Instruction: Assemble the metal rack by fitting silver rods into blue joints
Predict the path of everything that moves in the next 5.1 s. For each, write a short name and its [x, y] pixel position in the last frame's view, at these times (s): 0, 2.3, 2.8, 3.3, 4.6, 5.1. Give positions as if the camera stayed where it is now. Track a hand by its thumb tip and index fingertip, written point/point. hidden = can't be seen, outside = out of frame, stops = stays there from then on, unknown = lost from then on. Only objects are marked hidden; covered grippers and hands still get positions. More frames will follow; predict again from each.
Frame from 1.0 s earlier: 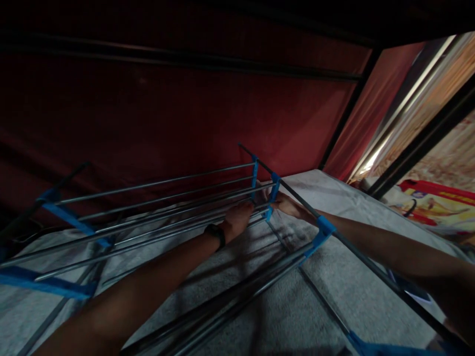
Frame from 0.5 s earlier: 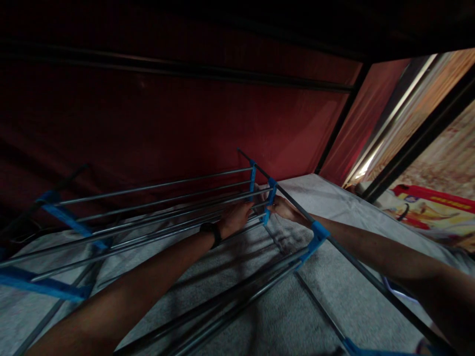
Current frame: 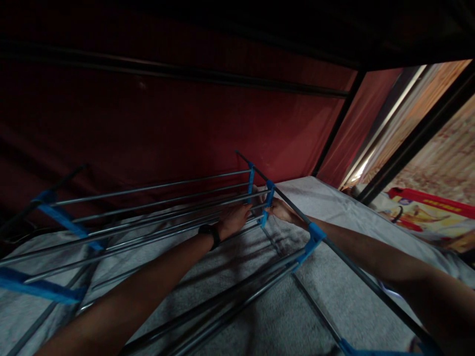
metal rack with blue joints: [194, 237] [188, 253] [188, 253] [187, 251] [201, 253] [202, 253]
silver rod: [171, 232] [168, 243] stops
silver rod: hidden [190, 251] [190, 251] [196, 249] [210, 246] [208, 245]
left hand: [250, 213]/[253, 211] [40, 285]/[66, 269] unknown
right hand: [261, 209]/[261, 209] [296, 194]/[294, 193] [199, 275]/[189, 270] [168, 272]/[162, 272] [167, 267]/[166, 271] [163, 267]/[161, 274]

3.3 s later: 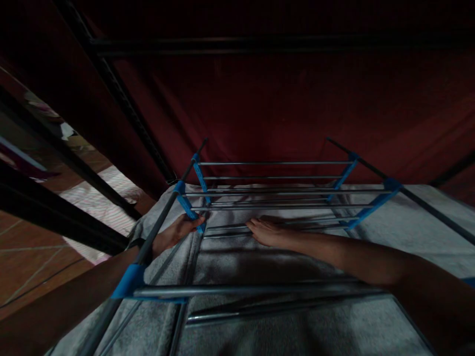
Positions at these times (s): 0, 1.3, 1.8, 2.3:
metal rack with blue joints: [275, 222] [284, 229] stops
silver rod: [275, 223] [293, 225] [292, 224] [288, 224]
left hand: [208, 219]/[204, 225] [214, 231]/[211, 228] [214, 231]/[211, 228] [217, 231]/[216, 229]

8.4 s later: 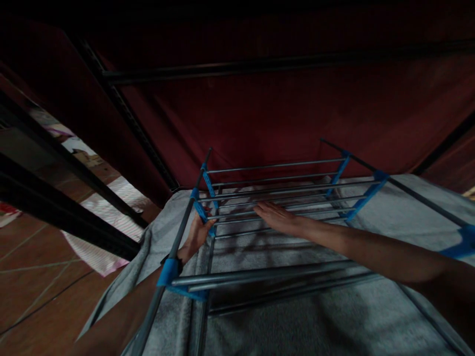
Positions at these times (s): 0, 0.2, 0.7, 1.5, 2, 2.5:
left hand: [216, 218]/[209, 212] [215, 218]/[209, 213] [215, 215]/[210, 215] [214, 210]/[211, 216] stops
right hand: [266, 214]/[257, 217] [262, 214]/[257, 216] [255, 214]/[257, 214] stops

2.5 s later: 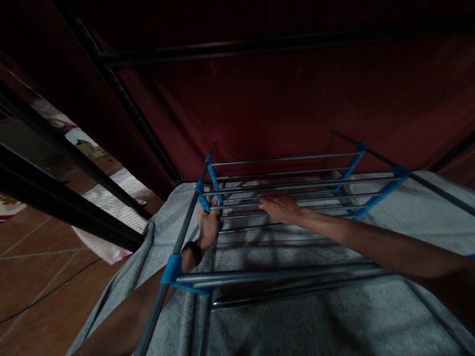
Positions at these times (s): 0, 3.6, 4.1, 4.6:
silver rod: [285, 202] [288, 213] stops
left hand: [216, 202]/[216, 210] [225, 230]/[220, 224] stops
right hand: [260, 208]/[263, 208] [264, 226]/[260, 229] stops

